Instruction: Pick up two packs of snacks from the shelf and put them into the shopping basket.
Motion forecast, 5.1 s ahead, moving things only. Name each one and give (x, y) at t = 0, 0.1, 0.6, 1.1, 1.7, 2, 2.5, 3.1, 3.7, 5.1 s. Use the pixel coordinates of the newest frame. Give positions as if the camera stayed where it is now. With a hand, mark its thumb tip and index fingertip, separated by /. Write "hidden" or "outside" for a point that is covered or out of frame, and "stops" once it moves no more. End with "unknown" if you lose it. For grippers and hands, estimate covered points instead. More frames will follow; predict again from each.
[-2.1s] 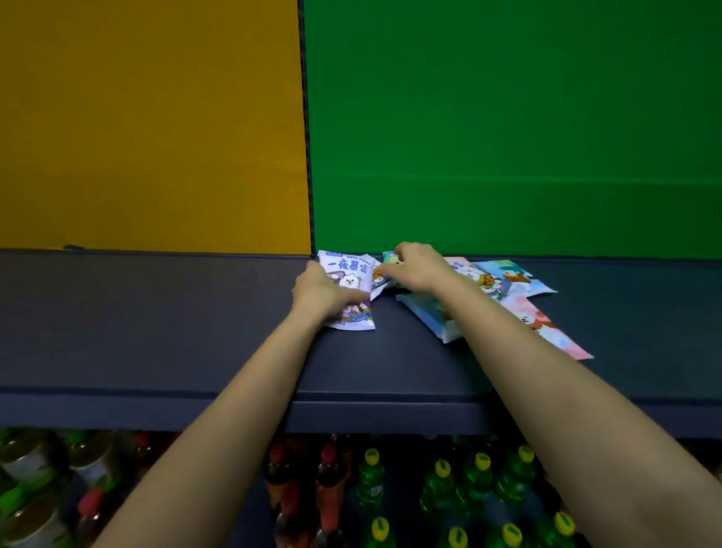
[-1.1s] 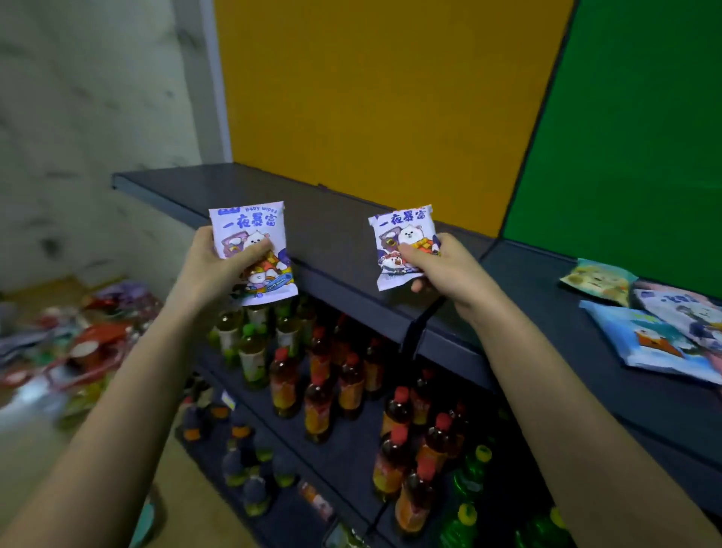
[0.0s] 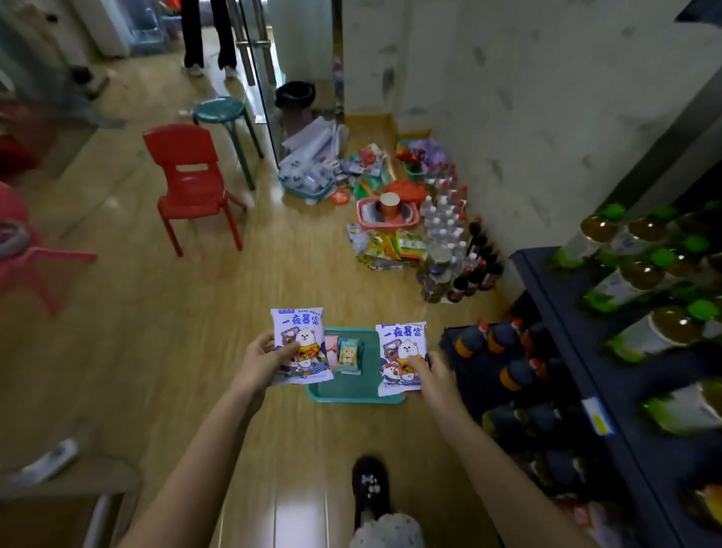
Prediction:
white and purple cartoon snack pack: (301, 345) (302, 335) (317, 333) (328, 346) stops
white and purple cartoon snack pack: (402, 358) (387, 346) (353, 337) (347, 348) stops
left hand: (300, 346)/(295, 336) (300, 335)/(299, 327) (315, 331)/(313, 332) (327, 347)/(323, 347) (323, 332)/(321, 332) (329, 277)/(328, 278) (371, 211)/(367, 214) outside unknown
right hand: (405, 356)/(404, 355) (393, 342)/(390, 343) (356, 336)/(356, 338) (348, 348)/(351, 350) (362, 336)/(365, 338) (409, 289)/(411, 287) (541, 309)/(544, 305) unknown

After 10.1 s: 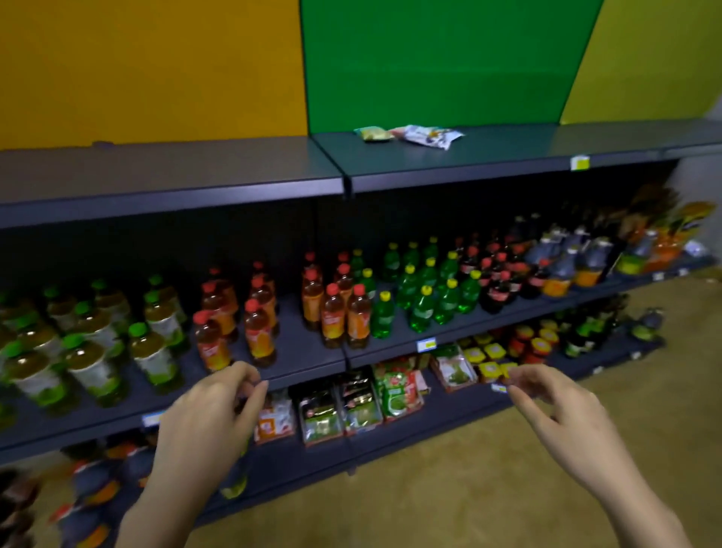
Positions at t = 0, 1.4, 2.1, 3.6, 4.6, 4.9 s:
green and yellow bear snack pack: (373, 133) (394, 119) (418, 124) outside outside outside
white and purple cartoon snack pack: (429, 136) (432, 125) (451, 122) (210, 449) outside outside
pink polar bear snack pack: (398, 131) (398, 131) (418, 141) hidden hidden outside
blue bear and rabbit snack pack: hidden (444, 120) (431, 130) (183, 494) hidden hidden
left hand: (269, 385)/(263, 390) (391, 122)/(362, 126) (416, 122)/(396, 135) outside outside outside
right hand: (506, 393)/(506, 382) (422, 141)/(434, 139) (435, 122)/(445, 130) (192, 467)/(184, 472) outside outside

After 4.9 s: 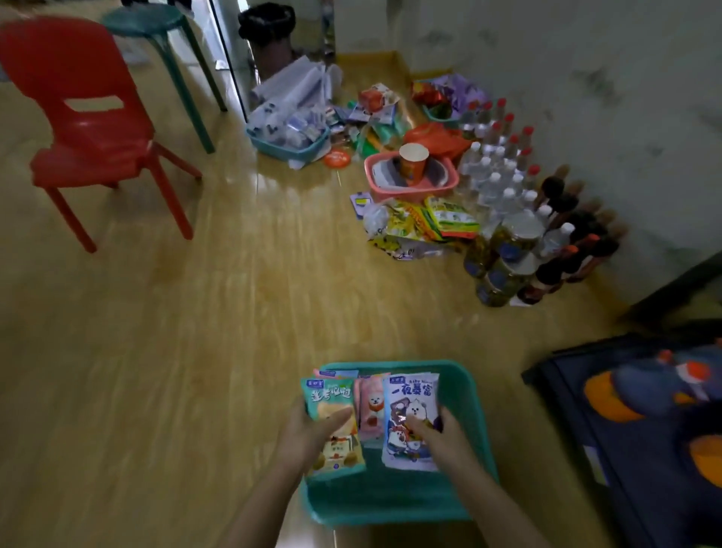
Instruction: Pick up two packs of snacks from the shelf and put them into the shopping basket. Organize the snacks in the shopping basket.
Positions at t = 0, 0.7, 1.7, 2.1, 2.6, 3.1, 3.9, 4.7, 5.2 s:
green and yellow bear snack pack: (334, 426) (339, 398) (402, 476) (419, 469) (417, 467) (413, 479) stops
white and purple cartoon snack pack: (412, 420) (376, 414) (455, 461) (451, 462) (444, 462) (431, 476) stops
pink polar bear snack pack: (324, 374) hidden (346, 403) (346, 403) (346, 403) (346, 403) (343, 408) (340, 481) (350, 476)
blue bear and rabbit snack pack: hidden (363, 400) (381, 398) (381, 398) (381, 398) (383, 407) (407, 417) (411, 426) (398, 462)
left hand: (352, 411)/(340, 403) (352, 392)/(331, 382) (401, 460)/(400, 449) (420, 457)/(413, 444) (413, 458)/(403, 464) (353, 404)/(346, 415) (349, 410)/(342, 407) (332, 475)/(329, 482) (336, 478)/(336, 460)
right hand: (406, 416)/(411, 410) (377, 397)/(389, 390) (465, 449)/(467, 446) (455, 454)/(462, 448) (459, 460)/(461, 460) (385, 406)/(401, 394) (418, 391)/(416, 401) (425, 410)/(432, 405) (405, 396)/(405, 393)

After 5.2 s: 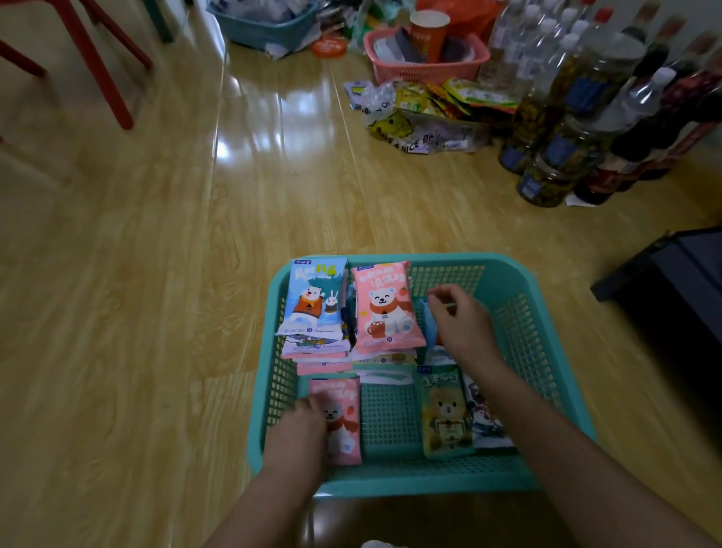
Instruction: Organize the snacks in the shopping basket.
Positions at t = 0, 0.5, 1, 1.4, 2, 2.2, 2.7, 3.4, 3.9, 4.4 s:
white and purple cartoon snack pack: (315, 345) (315, 345) (315, 345) (315, 345) (315, 345) (315, 345) (315, 345) (324, 314) (347, 311) (476, 379)
white and purple cartoon snack pack: hidden hidden (383, 315) (383, 315) (383, 315) (383, 315) (383, 315) (380, 321) (488, 338) (501, 393)
blue bear and rabbit snack pack: (314, 296) (318, 299) (317, 295) (293, 294) (427, 290) (468, 309) (456, 325) (455, 319) stops
pink polar bear snack pack: (386, 307) (382, 304) (389, 398) (328, 429) (330, 417) stops
left hand: (313, 424)/(314, 399) (321, 294)/(286, 287) (326, 290)/(302, 300) (292, 289)/(288, 285) (415, 302)/(409, 304) (467, 313)/(461, 319) (453, 329)/(458, 322) (335, 315)/(296, 308) (337, 293)/(352, 300) (444, 352)/(455, 377)
right hand: (429, 291)/(427, 291) (378, 304)/(409, 307) (413, 393)/(410, 406) (350, 422)/(347, 441) (436, 406)/(429, 399) (515, 363)/(507, 356) (543, 350)/(533, 344) (370, 324)/(410, 315) (498, 331)/(497, 348) (522, 403)/(519, 395)

